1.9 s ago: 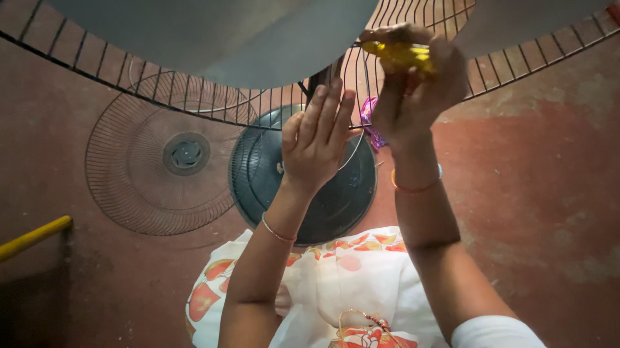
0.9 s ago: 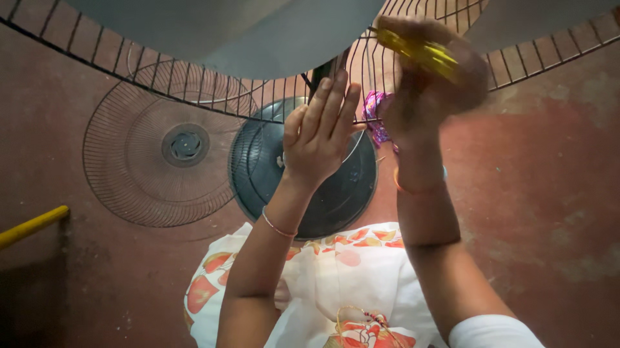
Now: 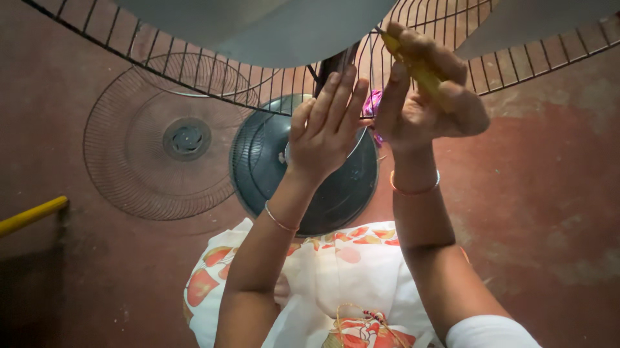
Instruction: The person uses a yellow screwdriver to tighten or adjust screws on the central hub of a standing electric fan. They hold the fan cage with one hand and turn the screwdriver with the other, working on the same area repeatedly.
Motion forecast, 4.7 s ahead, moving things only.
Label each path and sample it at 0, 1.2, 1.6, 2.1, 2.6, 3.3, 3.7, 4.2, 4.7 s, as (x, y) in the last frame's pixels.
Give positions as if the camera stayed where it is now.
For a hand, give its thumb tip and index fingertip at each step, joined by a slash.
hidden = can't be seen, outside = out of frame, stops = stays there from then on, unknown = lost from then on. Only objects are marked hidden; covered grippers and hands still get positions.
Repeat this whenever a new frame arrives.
yellow screwdriver: (412, 66) (388, 71) (388, 70) (387, 72) (386, 74) hidden hidden hidden (374, 68)
standing fan head with wire cage and grey blades: (339, 37) (337, 45) (336, 44) (334, 46) (341, 45) (326, 43) (331, 44) (336, 33) (338, 37)
left hand: (365, 115)/(359, 77) (368, 114)/(360, 75) (365, 112)/(360, 74) (364, 110)/(359, 72) (362, 113)/(359, 78) (349, 105)/(356, 70) stops
right hand: (399, 66)/(446, 84) (389, 74)/(382, 41) (383, 69)/(382, 42) (384, 75)/(376, 38) (385, 78)/(385, 45) (383, 77)/(373, 37) (379, 81)/(365, 40) (373, 71)/(369, 30) (371, 74)/(372, 39)

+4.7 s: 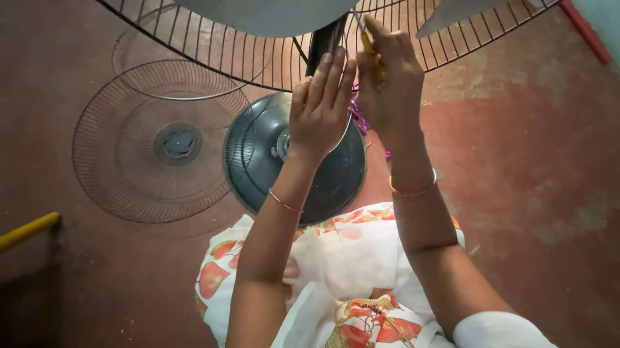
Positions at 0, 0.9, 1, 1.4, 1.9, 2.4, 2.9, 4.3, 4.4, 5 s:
yellow screwdriver: (368, 44) (373, 39) (374, 39) (376, 37) (392, 22) (384, 23) (372, 30) (407, 33) (408, 31) (401, 29)
standing fan head with wire cage and grey blades: (331, 21) (326, 19) (329, 20) (328, 15) (329, 9) (329, 11) (325, 16) (338, 11) (333, 11) (333, 16)
right hand: (365, 51)/(366, 17) (351, 40)/(345, 18) (363, 32)/(353, 9) (378, 44)/(368, 18) (398, 34)/(376, 9) (389, 30)/(366, 5) (370, 37)/(340, 6) (399, 31)/(378, 4) (399, 34)/(383, 9) (399, 34)/(377, 6)

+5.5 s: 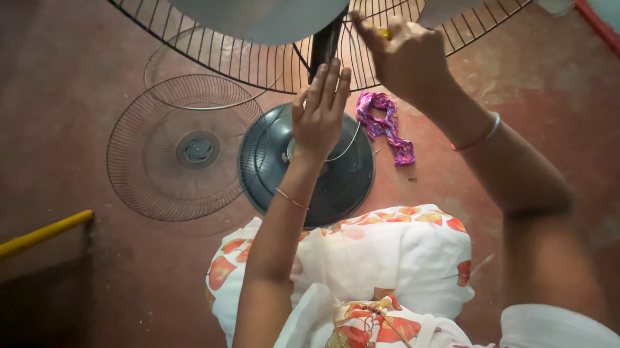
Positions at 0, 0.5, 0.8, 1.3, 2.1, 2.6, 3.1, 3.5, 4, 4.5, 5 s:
yellow screwdriver: (382, 33) (385, 31) (386, 31) (362, 35) (388, 32) (362, 34) (369, 38) (389, 28) (383, 34) (356, 39) (384, 36)
right hand: (374, 32)/(350, 6) (366, 49)/(345, 13) (379, 37)/(357, 7) (353, 51)/(339, 11) (377, 41)/(361, 11) (360, 45)/(342, 8) (363, 44)/(345, 10) (386, 33)/(369, 8) (378, 31)/(358, 3) (349, 50)/(334, 14) (379, 41)/(366, 13)

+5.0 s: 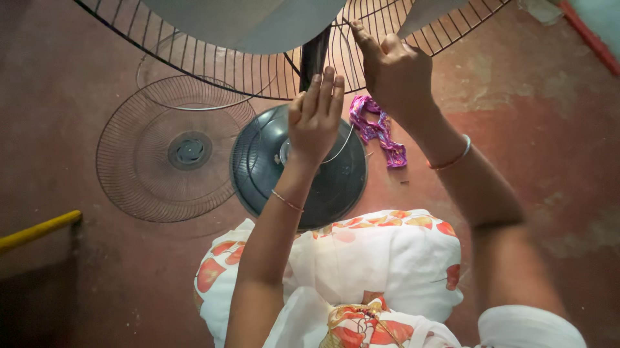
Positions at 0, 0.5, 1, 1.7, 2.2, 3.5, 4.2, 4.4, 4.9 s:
yellow screwdriver: (373, 43) (369, 46) (365, 49) (336, 65) (363, 48) (372, 58) (340, 69) (357, 58) (375, 47)
standing fan head with wire cage and grey blades: (312, 27) (289, 28) (286, 32) (295, 34) (292, 33) (292, 35) (291, 35) (290, 36) (287, 37)
left hand: (332, 95)/(339, 75) (351, 92)/(349, 70) (351, 102)/(350, 86) (333, 92)/(332, 74) (339, 91)/(328, 76) (342, 89)/(326, 73) (325, 88)/(323, 78) (338, 88)/(323, 72) (337, 89)/(322, 73)
right hand: (368, 48)/(355, 21) (360, 49)/(357, 30) (360, 50)/(361, 27) (337, 77)/(336, 48) (357, 46)/(360, 32) (370, 60)/(377, 32) (333, 66)/(340, 48) (349, 57)/(357, 50) (369, 44)/(376, 45)

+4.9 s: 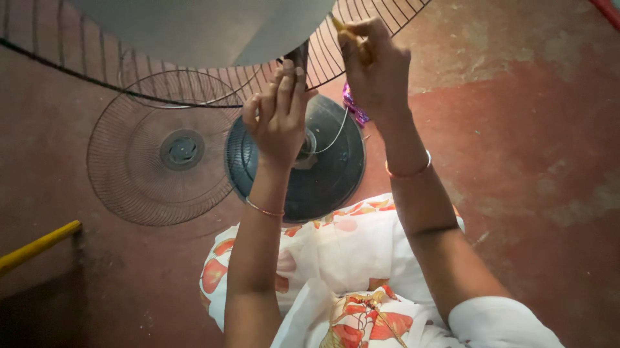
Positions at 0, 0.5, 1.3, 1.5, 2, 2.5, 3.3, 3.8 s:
yellow screwdriver: (351, 37) (365, 28) (358, 88) (335, 102) (367, 58) (364, 137) (355, 161) (352, 165)
standing fan head with wire cage and grey blades: (252, 33) (253, 33) (309, 28) (333, 29) (272, 28) (280, 23) (229, 34) (241, 24)
left hand: (314, 86)/(296, 69) (314, 84)/(298, 71) (280, 85)/(271, 72) (258, 60)/(256, 58) (251, 85)/(175, 101) (230, 70)/(225, 49) (258, 100)/(230, 80) (243, 85)/(216, 64)
right hand: (343, 34)/(351, 34) (355, 24)/(365, 24) (352, 93)/(366, 66) (331, 111)/(352, 83) (366, 70)/(378, 63) (361, 140)/(367, 123) (352, 167)/(357, 155) (350, 170)/(354, 158)

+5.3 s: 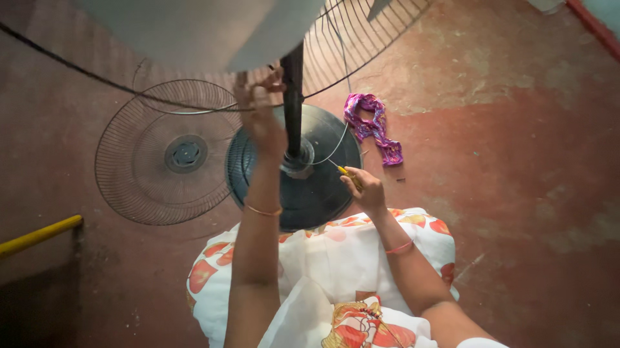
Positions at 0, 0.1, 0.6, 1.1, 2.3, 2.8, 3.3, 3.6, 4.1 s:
standing fan head with wire cage and grey blades: (247, 35) (273, 32) (317, 30) (240, 38) (300, 26) (233, 37) (293, 25) (322, 28) (259, 31)
left hand: (260, 88)/(254, 67) (240, 76)/(235, 52) (219, 50)/(228, 28) (272, 96)/(260, 75) (227, 63)/(241, 51) (277, 98)/(257, 80) (223, 64)/(235, 54) (212, 50)/(222, 27) (252, 91)/(262, 76)

